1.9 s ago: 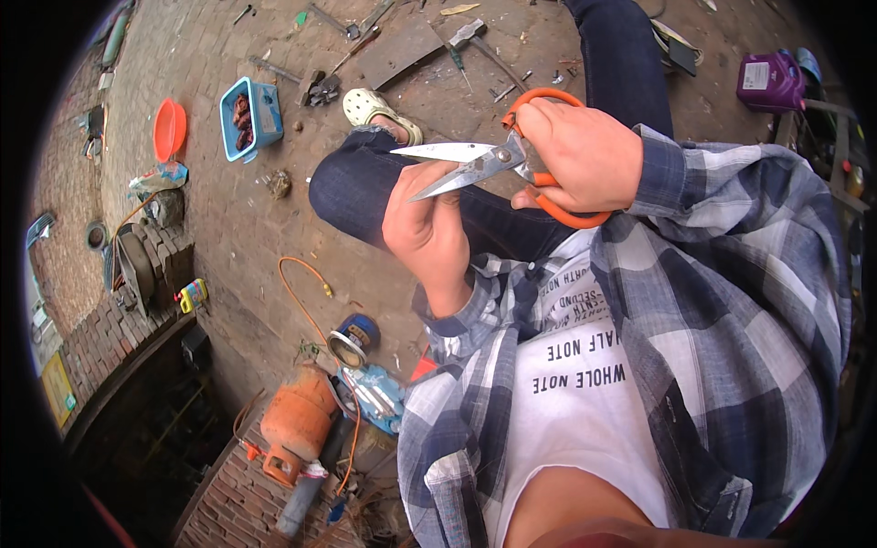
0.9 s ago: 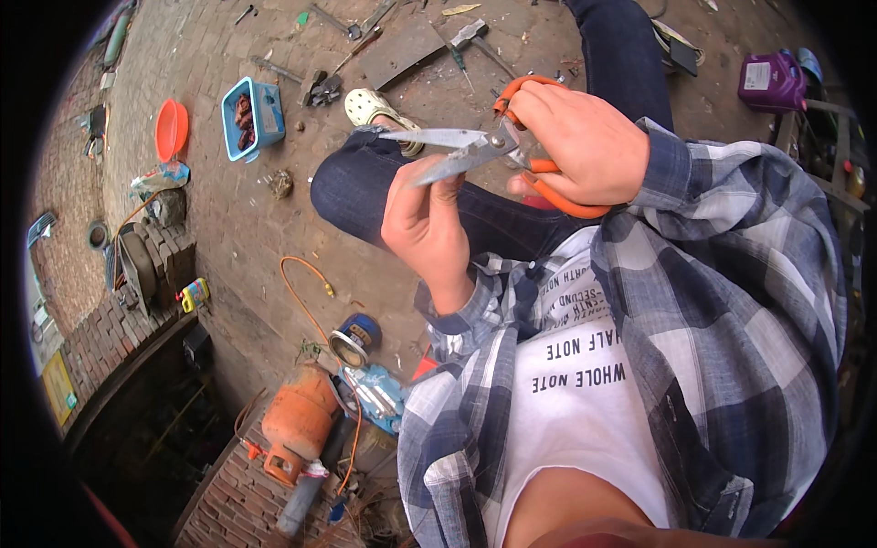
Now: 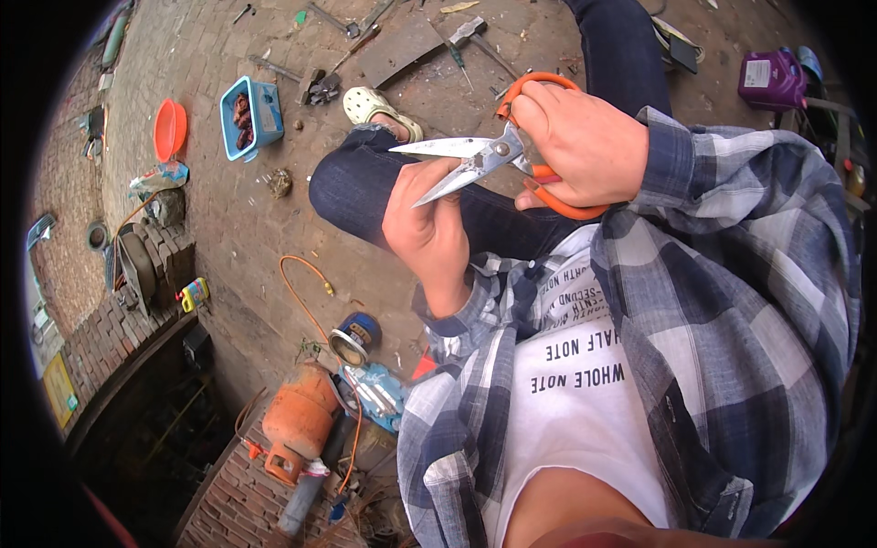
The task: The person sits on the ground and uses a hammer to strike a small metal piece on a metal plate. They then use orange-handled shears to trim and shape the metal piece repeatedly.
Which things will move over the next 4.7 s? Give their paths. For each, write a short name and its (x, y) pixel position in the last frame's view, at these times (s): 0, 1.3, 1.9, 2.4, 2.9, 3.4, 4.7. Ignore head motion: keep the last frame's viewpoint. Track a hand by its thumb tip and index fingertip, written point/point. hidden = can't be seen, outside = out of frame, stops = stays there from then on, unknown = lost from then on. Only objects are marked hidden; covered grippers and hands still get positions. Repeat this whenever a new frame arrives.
orange-handled shears: (507, 149) (508, 154) (507, 153) (510, 149) (504, 147) (500, 165) (485, 161)
left hand: (460, 172)/(455, 160) (461, 175)/(455, 165) (458, 174)/(452, 167) (461, 174)/(453, 162) (452, 172)/(447, 162) (440, 172)/(438, 163) (432, 173)/(420, 158)
right hand: (525, 195)/(518, 113) (530, 191)/(523, 116) (526, 182)/(519, 117) (531, 185)/(516, 110) (525, 178)/(512, 106) (497, 203)/(534, 175) (488, 205)/(512, 145)

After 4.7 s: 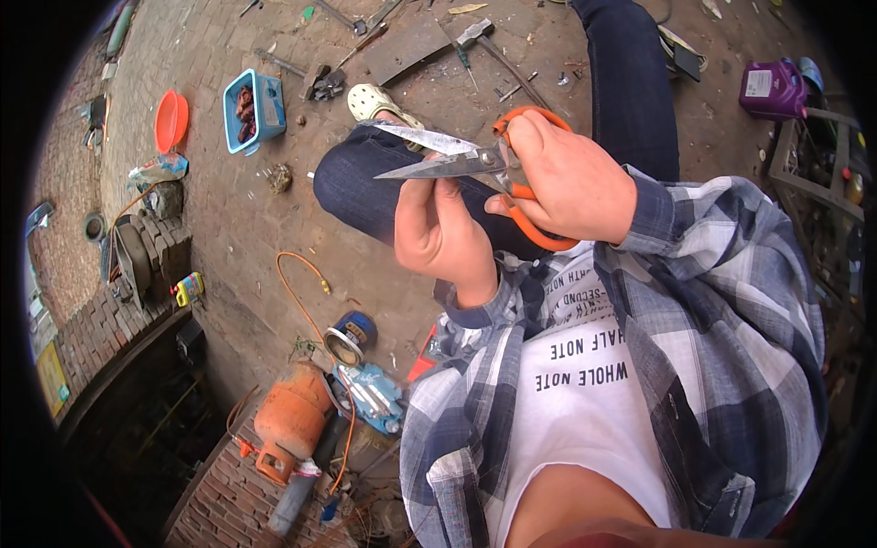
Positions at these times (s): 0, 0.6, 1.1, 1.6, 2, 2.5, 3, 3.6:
left hand: (441, 171)/(430, 155) (441, 166)/(429, 152) (437, 167)/(426, 151) (440, 167)/(430, 153) (445, 170)/(430, 155) (451, 163)/(441, 152) (453, 163)/(454, 150) (451, 168)/(440, 160)
right hand: (496, 205)/(522, 146) (501, 205)/(523, 140) (499, 208)/(515, 135) (505, 205)/(523, 137) (509, 215)/(524, 142) (510, 201)/(531, 140) (526, 194)/(532, 129) (511, 194)/(525, 146)

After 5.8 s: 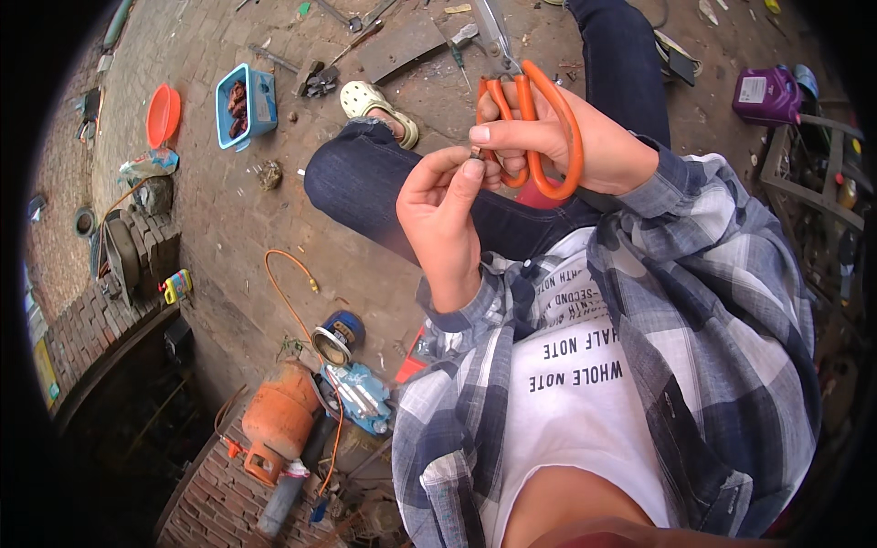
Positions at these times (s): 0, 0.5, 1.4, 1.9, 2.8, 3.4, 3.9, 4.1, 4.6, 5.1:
orange-handled shears: (514, 71) (517, 69) (529, 75) (538, 84) (501, 151) (501, 167) (492, 152) stops
small metal piece: (476, 152) (473, 154) (481, 140) (461, 144) (438, 143) (442, 144) hidden hidden hidden hidden
left hand: (470, 163)/(470, 148) (470, 158)/(466, 152) (470, 151)/(460, 135) (460, 147)/(455, 130) (443, 155)/(431, 147) (444, 153)/(436, 150) (445, 154)/(437, 151) (445, 154)/(437, 148) (439, 157)/(432, 154) (432, 161)/(423, 154)
right hand: (476, 137)/(489, 135) (484, 148)/(492, 128) (493, 130)/(498, 140) (489, 152)/(505, 132) (492, 196)/(512, 137) (496, 210)/(517, 178) (491, 200)/(509, 148) (490, 208)/(510, 151) (490, 203)/(516, 156) (490, 204)/(512, 147)

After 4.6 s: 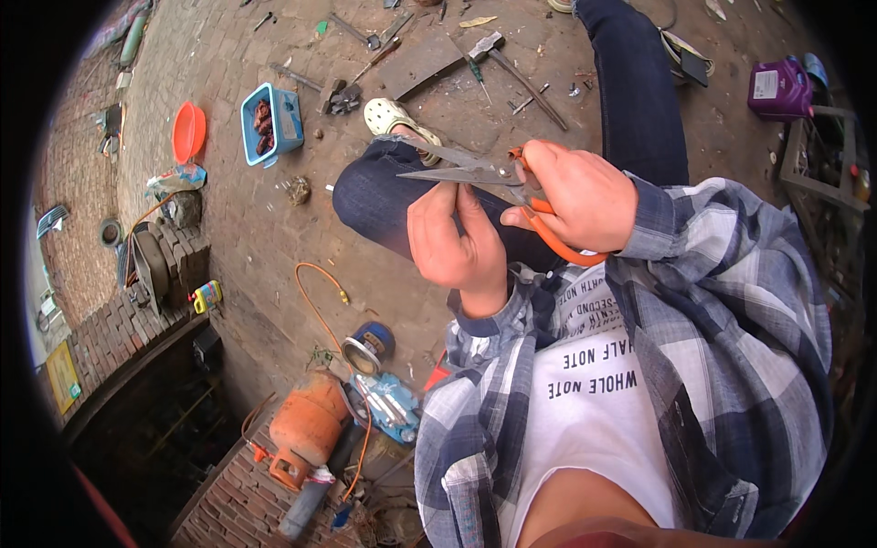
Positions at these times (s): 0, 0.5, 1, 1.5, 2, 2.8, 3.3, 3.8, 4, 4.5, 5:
left hand: (460, 177)/(452, 175) (453, 181)/(444, 175) (458, 180)/(449, 174) (454, 182)/(446, 179) (449, 178)/(441, 169) (459, 184)/(454, 179) (459, 186)/(452, 180) (466, 191)/(463, 184) (466, 196)/(468, 190) (447, 199)/(466, 204) (436, 194)/(448, 214)
right hand: (510, 220)/(534, 173) (510, 221)/(529, 164) (503, 219)/(524, 156) (503, 209)/(529, 158) (501, 212)/(522, 157) (506, 208)/(525, 149) (519, 201)/(528, 160) (524, 218)/(549, 185) (526, 218)/(538, 167) (521, 228)/(526, 165) (513, 224)/(530, 169)

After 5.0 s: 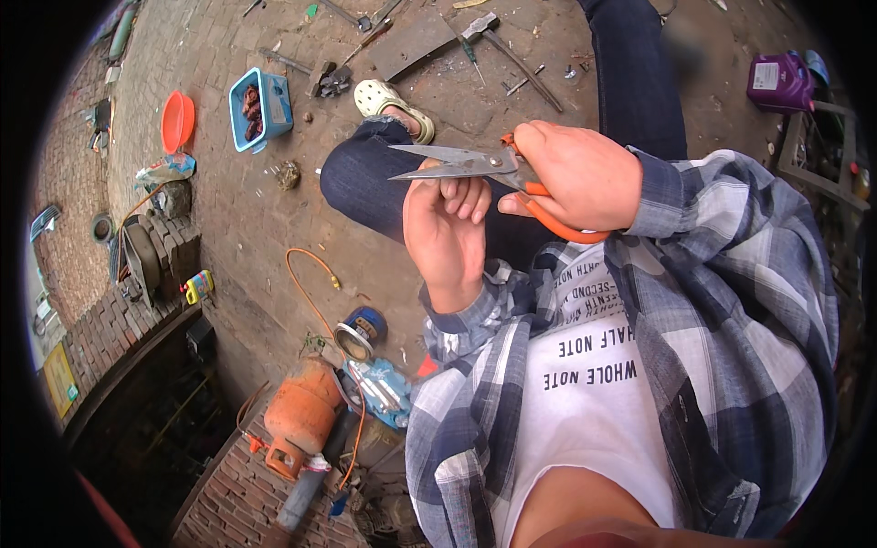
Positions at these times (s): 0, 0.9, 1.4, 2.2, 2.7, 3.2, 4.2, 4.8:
orange-handled shears: (502, 163) (489, 113) (510, 147) (478, 136) stops
steel hammer: (503, 51) (503, 51) (503, 51) (510, 51) (419, 23) (430, 28) (412, 19) (435, 13)
small metal piece: hidden (454, 113) (460, 90) (467, 66) (455, 77) stops
left hand: (428, 173)/(440, 194) (456, 114)/(467, 108) (460, 63)/(457, 65) (472, 65)/(469, 62) (457, 74)/(455, 69) (461, 71)/(458, 67) (453, 81)/(449, 75) (458, 80)/(451, 76)
right hand: (509, 204)/(526, 148) (500, 138)/(516, 128) (533, 165)/(539, 156) (551, 66)/(547, 92) (505, 53)/(518, 74) (505, 51)/(522, 70) (488, 34)/(502, 50) (510, 24)/(521, 52)

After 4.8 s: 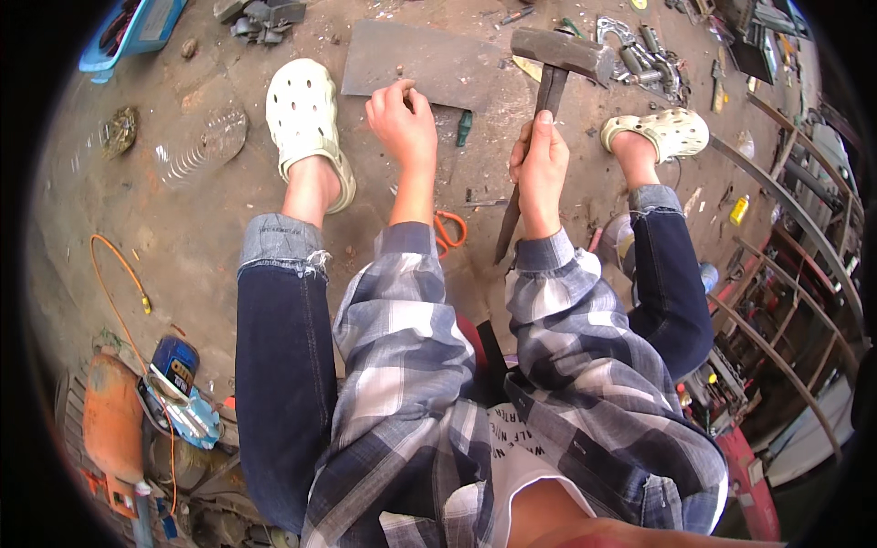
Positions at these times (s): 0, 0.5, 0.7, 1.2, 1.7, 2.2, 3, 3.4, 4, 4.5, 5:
steel hammer: (548, 101) (521, 134) (512, 145) (512, 145) (512, 145) (512, 145) (512, 145) (512, 145) (512, 145) (512, 145) hidden
small metal piece: (408, 93) (460, 80) (470, 80) (514, 85) (525, 83) (564, 101) (587, 102) (587, 101) (577, 105) (577, 107) (574, 99)
left hand: (413, 93)/(410, 85) (459, 84)/(455, 77) (469, 85)/(467, 78) (507, 92)/(506, 74) (515, 92)/(508, 67) (546, 100)/(550, 90) (557, 115)/(574, 96) (566, 110)/(567, 91) (559, 107)/(559, 98) (560, 109)/(563, 105) (553, 108)/(549, 94)
right hand: (542, 114)/(524, 144) (512, 146)/(529, 149) (515, 104)/(536, 93) (526, 79)/(511, 82) (547, 81)/(531, 77) (573, 101)/(568, 99) (587, 115)/(592, 80) (586, 113)/(595, 80) (577, 113)/(580, 98) (575, 114)/(569, 101) (577, 105)/(570, 95)

